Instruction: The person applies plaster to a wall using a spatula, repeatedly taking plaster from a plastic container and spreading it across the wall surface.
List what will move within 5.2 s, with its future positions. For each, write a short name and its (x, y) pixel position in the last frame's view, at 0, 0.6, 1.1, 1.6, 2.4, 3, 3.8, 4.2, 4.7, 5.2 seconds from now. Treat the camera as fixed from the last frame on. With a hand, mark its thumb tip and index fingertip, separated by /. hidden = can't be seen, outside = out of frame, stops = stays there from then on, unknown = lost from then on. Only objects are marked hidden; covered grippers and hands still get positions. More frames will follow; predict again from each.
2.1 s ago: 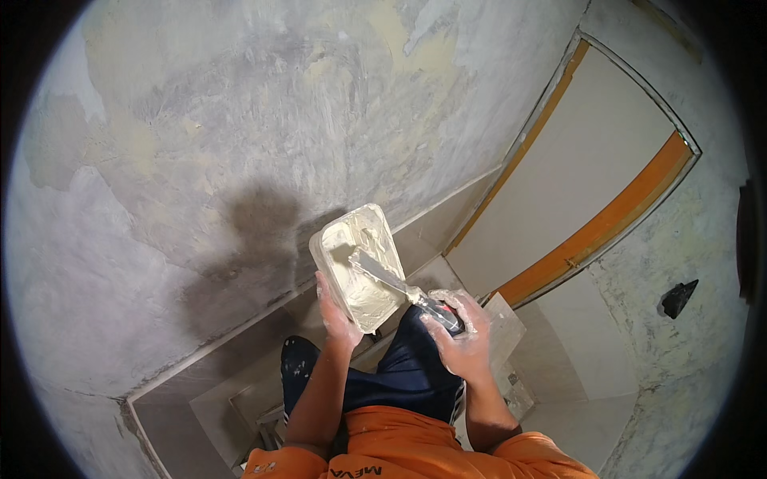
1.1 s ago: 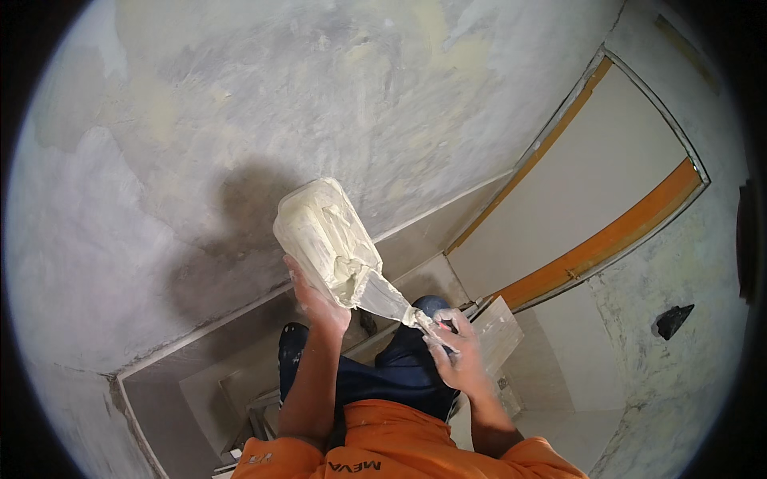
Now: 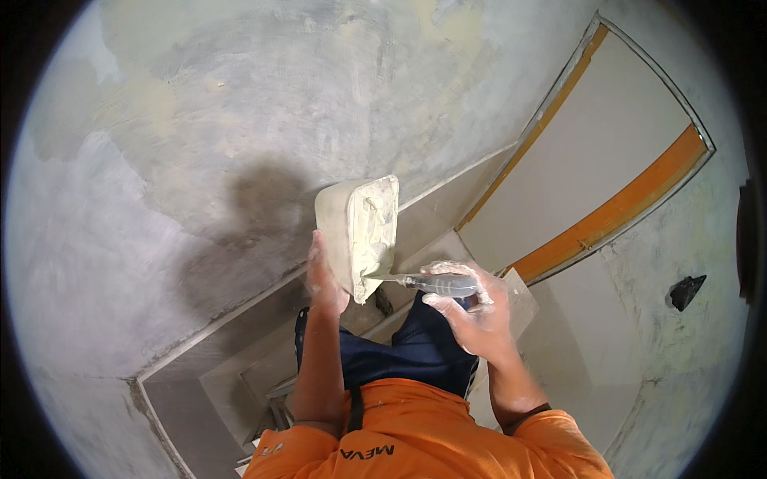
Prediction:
plastic tub of plaster: (358, 235) (351, 233) (337, 229) (287, 253) (175, 216) (164, 223) (154, 243) (157, 215) (105, 243) (115, 233)
metal spatula with gray-red handle: (413, 280) (418, 260) (407, 244) (465, 152) hidden (363, 25) outside hidden hidden hidden
left hand: (314, 230)/(339, 217) (325, 229)/(333, 227) (286, 233)/(323, 209) (229, 315)/(247, 239) (128, 323)/(145, 234) (114, 351)/(118, 230) (125, 344)/(118, 262) (105, 327)/(108, 231) (79, 388)/(66, 276) (83, 376)/(78, 264)
right hand: (431, 299)/(435, 272) (448, 221)/(450, 234) (447, 267)/(430, 259) (511, 164)/(463, 161) unknown

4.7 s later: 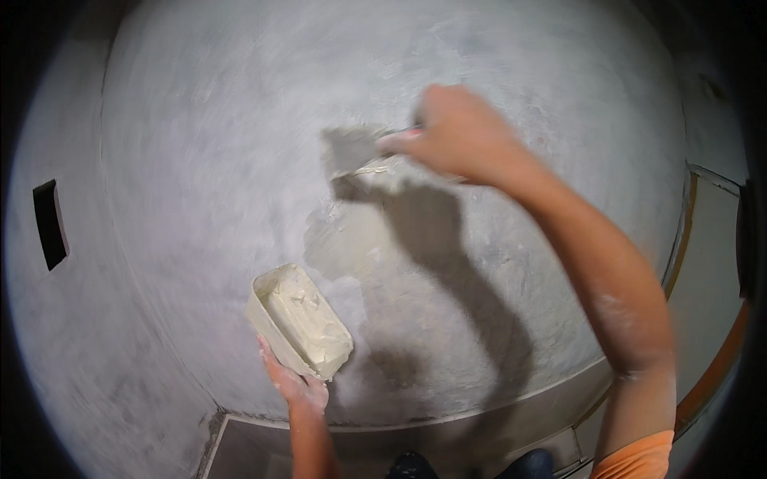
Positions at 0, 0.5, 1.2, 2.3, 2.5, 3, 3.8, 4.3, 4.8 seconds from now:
plastic tub of plaster: (301, 322) (306, 322) (310, 330) (306, 316) (297, 314) (300, 310) (284, 312) (325, 300) (323, 304)
metal spatula with gray-red handle: (376, 145) (450, 100) (468, 74) (365, 160) (470, 217) (386, 219) (520, 194) (452, 184) (620, 172)
left hand: (259, 342)/(276, 320) (262, 342)/(282, 321) (268, 351)/(276, 333) (263, 335)/(286, 312) (264, 336)/(276, 308) (262, 328)/(276, 303) (249, 337)/(263, 312) (287, 328)/(293, 302) (283, 329)/(300, 303)
right hand: (390, 146)/(443, 154) (469, 106)/(511, 107) (458, 76)/(493, 65) (374, 150)/(424, 167) (482, 220)/(518, 239) (408, 215)/(457, 226) (536, 203)/(561, 232) (475, 184)/(524, 198) (621, 160)/(652, 179)

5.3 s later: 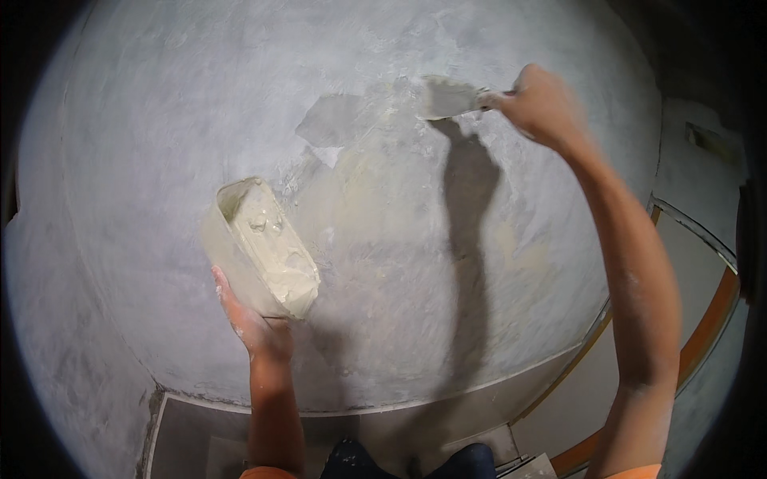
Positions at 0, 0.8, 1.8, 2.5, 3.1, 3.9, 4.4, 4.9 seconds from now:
plastic tub of plaster: (261, 248) (262, 245) (233, 313) (252, 332) (234, 331) (232, 335) (236, 334) (242, 335)
metal spatula with gray-red handle: (476, 99) (453, 88) (332, 290) (345, 343) (297, 246) (319, 254) (315, 285) (338, 349)
left hand: (216, 274)/(236, 244) (219, 273)/(239, 242) (199, 334)/(212, 314) (217, 343)/(233, 329) (206, 345)/(218, 328) (205, 345)/(216, 332) (206, 347)/(218, 333) (211, 347)/(223, 334)
right hand: (489, 95)/(522, 103) (450, 91)/(484, 108) (335, 305)/(340, 322) (348, 356)/(353, 367) (297, 261)/(292, 279) (326, 269)/(323, 288) (319, 298)/(316, 319) (342, 353)/(336, 370)

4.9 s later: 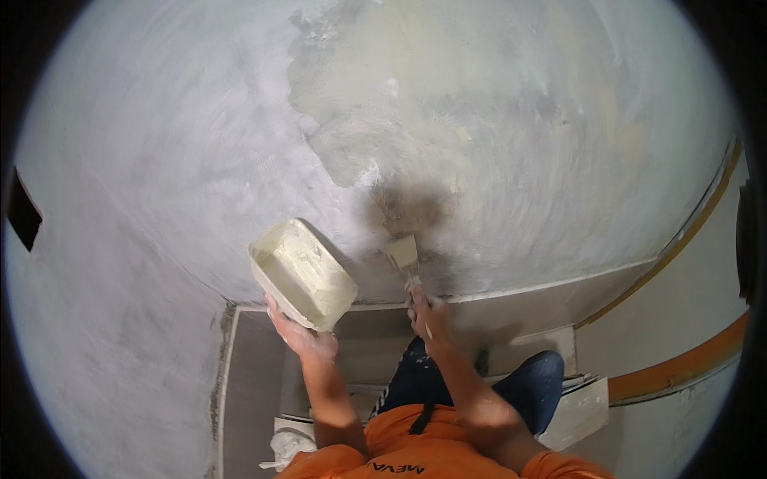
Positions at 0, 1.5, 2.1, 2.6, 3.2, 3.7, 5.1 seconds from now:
plastic tub of plaster: (302, 274) (450, 269) (473, 278) (457, 273) (464, 277) (469, 285) (464, 257)
metal spatula with gray-red handle: (411, 277) (534, 285) (510, 319) (512, 315) (548, 282) (543, 270) (536, 313)
left hand: (268, 299)/(282, 274) (405, 272)/(435, 255) (440, 281)/(462, 265) (423, 275)/(449, 259) (433, 275)/(443, 262) (446, 278)/(445, 267) (440, 259)/(442, 255)
right hand: (415, 282)/(407, 300) (534, 297)/(534, 292) (516, 330)/(513, 340) (518, 322)/(514, 338) (556, 310)/(563, 292) (555, 295)/(570, 274) (568, 305)/(566, 311)

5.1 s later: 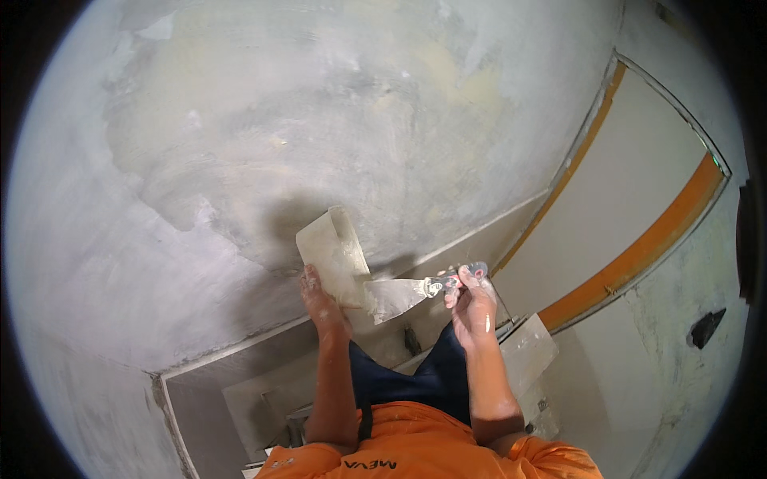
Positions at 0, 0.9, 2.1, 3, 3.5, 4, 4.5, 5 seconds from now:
plastic tub of plaster: (334, 256) (200, 312) (208, 321) (209, 323) (209, 318) (216, 314) (219, 314) (259, 306)
metal spatula with gray-red handle: (425, 289) (256, 233) (296, 296) (254, 215) (242, 234) (294, 283) (297, 264) (338, 289)
left hand: (309, 267)/(314, 261) (180, 346)/(190, 317) (186, 347)/(195, 329) (194, 350)/(206, 333) (193, 346)/(207, 331) (199, 341)/(213, 327) (197, 345)/(211, 331) (224, 328)/(243, 304)
right hand: (458, 270)/(458, 276) (272, 245)/(272, 240) (299, 303)/(305, 306) (258, 236)/(268, 258) (250, 251)/(259, 273) (298, 289)/(307, 310) (296, 276)/(307, 292) (350, 283)/(349, 315)

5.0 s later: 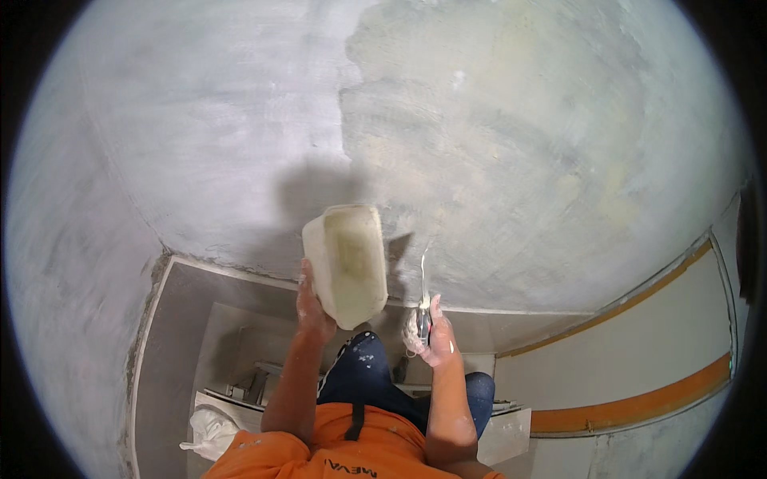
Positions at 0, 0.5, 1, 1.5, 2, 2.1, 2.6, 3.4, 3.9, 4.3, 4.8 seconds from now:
plastic tub of plaster: (346, 265) (385, 267) (389, 270) (400, 278) (407, 285) (405, 283) (380, 263) (354, 258) (344, 251) (367, 262) (340, 252)
metal spatula with gray-red handle: (425, 295) (439, 322) (436, 326) (436, 324) (441, 319) (441, 316) (453, 328) (411, 301) (417, 310) (420, 304) (447, 239)
left hand: (301, 262)/(327, 253) (345, 266)/(366, 256) (349, 270)/(371, 260) (359, 273)/(375, 262) (368, 280)/(378, 269) (366, 279)/(383, 269) (341, 273)/(353, 259) (321, 271)/(316, 253) (309, 270)/(303, 256) (330, 277)/(337, 261) (295, 266)/(310, 246)
right hand: (440, 296)/(420, 322) (446, 324)/(429, 341) (445, 327)/(426, 351) (448, 323)/(432, 356) (455, 315)/(435, 344) (455, 312)/(437, 340) (459, 338)/(445, 344) (416, 315)/(406, 327) (420, 325)/(409, 335) (422, 318)/(411, 331) (453, 258)/(433, 255)

